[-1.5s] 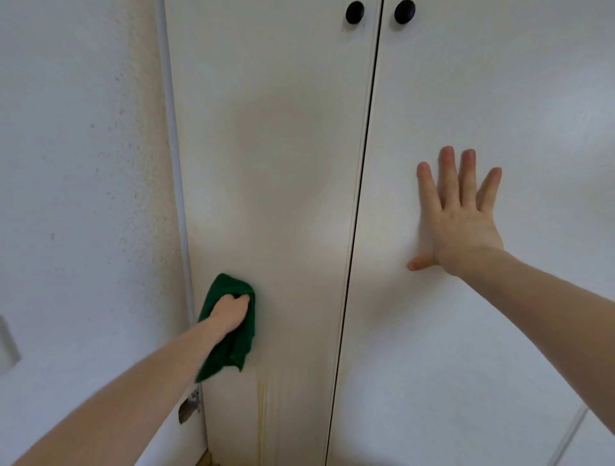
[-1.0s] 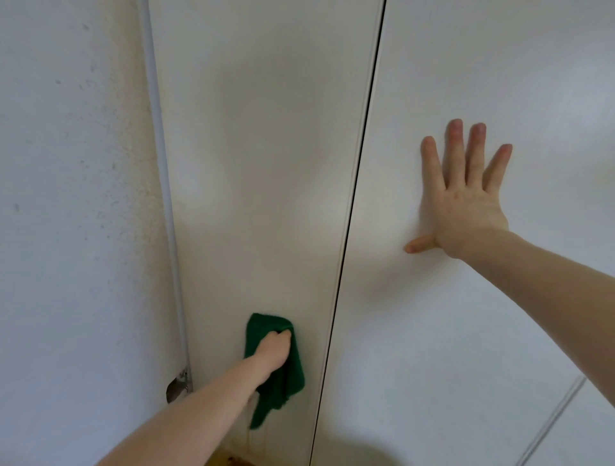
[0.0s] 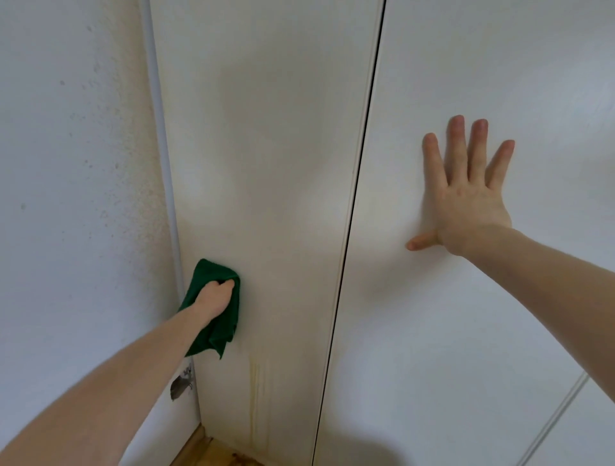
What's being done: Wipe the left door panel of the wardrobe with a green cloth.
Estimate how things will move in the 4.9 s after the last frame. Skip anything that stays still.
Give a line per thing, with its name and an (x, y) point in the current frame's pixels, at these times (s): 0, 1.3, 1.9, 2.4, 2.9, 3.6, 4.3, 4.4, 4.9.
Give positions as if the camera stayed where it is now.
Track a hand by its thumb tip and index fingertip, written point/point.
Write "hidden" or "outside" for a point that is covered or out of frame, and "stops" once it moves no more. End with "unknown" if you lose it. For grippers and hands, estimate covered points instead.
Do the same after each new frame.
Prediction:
green cloth: (211, 307) (228, 319) (246, 357) (309, 402) (231, 371) (311, 414) (233, 380) (222, 373) (242, 390)
left hand: (231, 281)/(236, 296) (249, 294)/(250, 309) (262, 330)/(256, 341) (307, 379)/(312, 386) (249, 350)/(246, 352) (320, 389)/(317, 399) (244, 356)/(243, 368) (233, 352)/(232, 366) (253, 367)/(246, 376)
right hand: (401, 252)/(439, 133) (404, 253)/(440, 134) (406, 251)/(437, 136) (374, 371)/(372, 325) (345, 432)/(349, 392) (378, 445)/(382, 407) (342, 420)/(345, 391) (340, 420)/(343, 390) (353, 422)/(354, 392)

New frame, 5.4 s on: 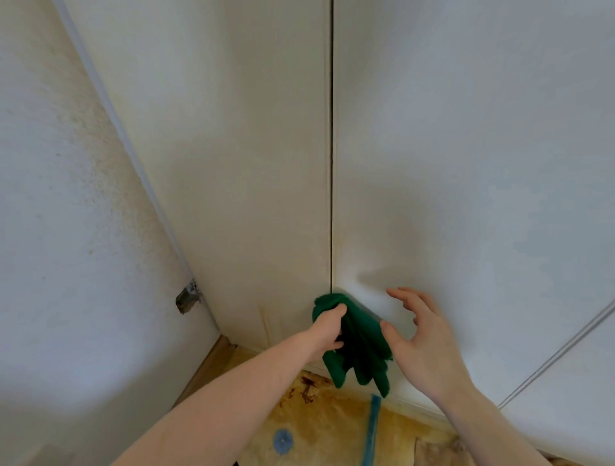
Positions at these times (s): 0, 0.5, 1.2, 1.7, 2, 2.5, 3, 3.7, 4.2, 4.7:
green cloth: (354, 340) (246, 292) (266, 318) (340, 337) (321, 332) (227, 304) (262, 315) (335, 338) (233, 306) (254, 331)
left hand: (345, 306)/(346, 313) (247, 269)/(251, 280) (262, 284)/(261, 305) (331, 303)/(333, 317) (309, 298)/(310, 311) (218, 279)/(223, 297) (260, 290)/(256, 311) (319, 309)/(323, 322) (229, 282)/(225, 296) (251, 307)/(247, 322)
right hand: (384, 320)/(386, 289) (360, 314)/(362, 285) (359, 321)/(359, 291) (369, 320)/(370, 292) (363, 317)/(364, 288) (347, 318)/(346, 292) (359, 324)/(359, 297) (367, 322)/(369, 295) (353, 324)/(353, 298) (342, 328)/(343, 303)

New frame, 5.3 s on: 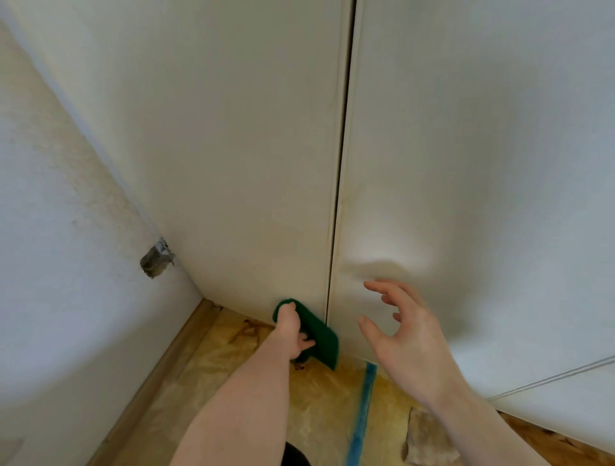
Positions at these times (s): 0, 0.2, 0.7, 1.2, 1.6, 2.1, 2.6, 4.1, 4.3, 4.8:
green cloth: (308, 332) (337, 341) (245, 297) (258, 308) (305, 331) (289, 310) (235, 285) (235, 279) (209, 279) (237, 300)
left hand: (297, 304)/(298, 315) (312, 307)/(318, 317) (236, 269)/(236, 288) (257, 289)/(247, 299) (289, 304)/(288, 310) (280, 271)/(280, 278) (227, 267)/(220, 262) (219, 250)/(209, 266) (199, 249)/(194, 278) (229, 276)/(234, 290)
right hand: (362, 315)/(364, 281) (362, 313)/(364, 279) (367, 315)/(370, 283) (361, 315)/(363, 283) (367, 314)/(370, 279) (385, 318)/(388, 281) (390, 322)/(392, 285) (399, 324)/(400, 289) (375, 318)/(375, 283) (339, 314)/(340, 281)

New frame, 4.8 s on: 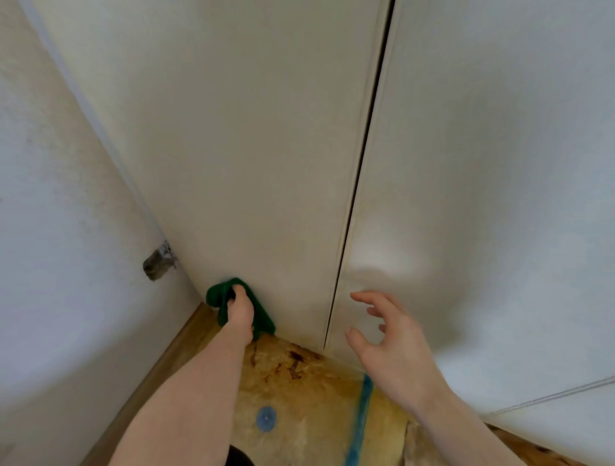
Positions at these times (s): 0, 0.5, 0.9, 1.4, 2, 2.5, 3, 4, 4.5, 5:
green cloth: (239, 307) (275, 326) (316, 342) (204, 251) (237, 277) (333, 299) (150, 181) (334, 204) outside outside
left hand: (233, 282)/(236, 297) (274, 301)/(271, 320) (301, 302)/(305, 322) (243, 239)/(219, 236) (260, 257)/(232, 263) (343, 275)/(334, 261) (208, 167)/(164, 154) (384, 192)/(347, 185) outside outside
right hand: (349, 326)/(350, 293) (358, 328)/(360, 294) (361, 324)/(365, 290) (382, 330)/(384, 295) (388, 327)/(391, 291) (410, 333)/(415, 294) (423, 328)/(429, 289) (447, 371)/(472, 330) outside unknown

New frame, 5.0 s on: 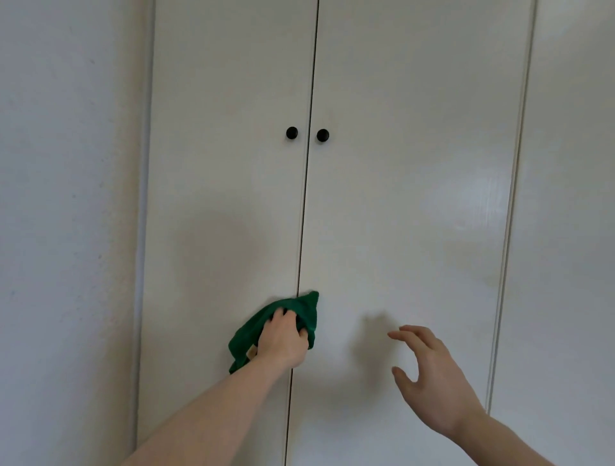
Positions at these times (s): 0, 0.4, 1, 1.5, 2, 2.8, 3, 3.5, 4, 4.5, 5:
green cloth: (276, 329) (282, 399) outside outside (486, 372) outside outside outside outside outside outside
left hand: (304, 325)/(298, 315) (297, 380)/(300, 380) (276, 464)/outside outside (487, 365)/(493, 370) outside outside outside outside outside outside
right hand: (396, 367)/(389, 334) (392, 418)/(382, 381) outside outside (573, 400)/(544, 389) outside outside outside outside outside outside

